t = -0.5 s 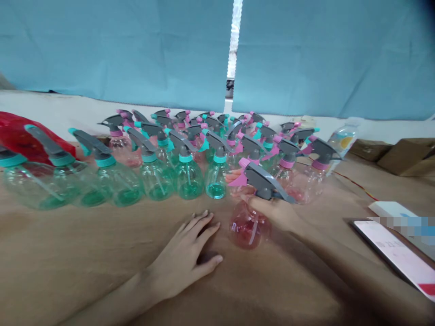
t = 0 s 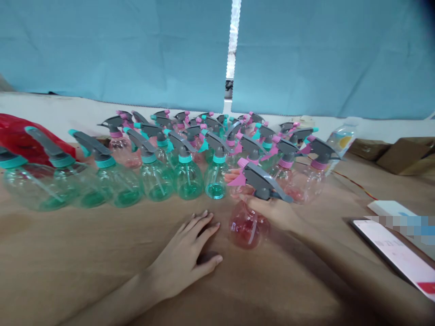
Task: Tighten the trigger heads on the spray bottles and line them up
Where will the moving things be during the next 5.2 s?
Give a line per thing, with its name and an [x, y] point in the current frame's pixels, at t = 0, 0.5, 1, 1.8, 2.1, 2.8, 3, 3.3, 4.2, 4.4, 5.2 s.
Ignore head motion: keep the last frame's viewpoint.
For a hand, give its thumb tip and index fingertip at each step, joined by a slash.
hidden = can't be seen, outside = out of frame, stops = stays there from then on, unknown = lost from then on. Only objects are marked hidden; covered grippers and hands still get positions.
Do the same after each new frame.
pink spray bottle with grey trigger head: [252, 212] [251, 212] [251, 212] [254, 213] [252, 213] [251, 215] [251, 214] [252, 212] [381, 178] [368, 174] [340, 173]
right hand: [241, 197]/[238, 192] [241, 197]/[239, 194] [245, 201]/[239, 198] [248, 201]/[235, 193] [245, 200]/[231, 179] [233, 199]/[233, 168] unknown

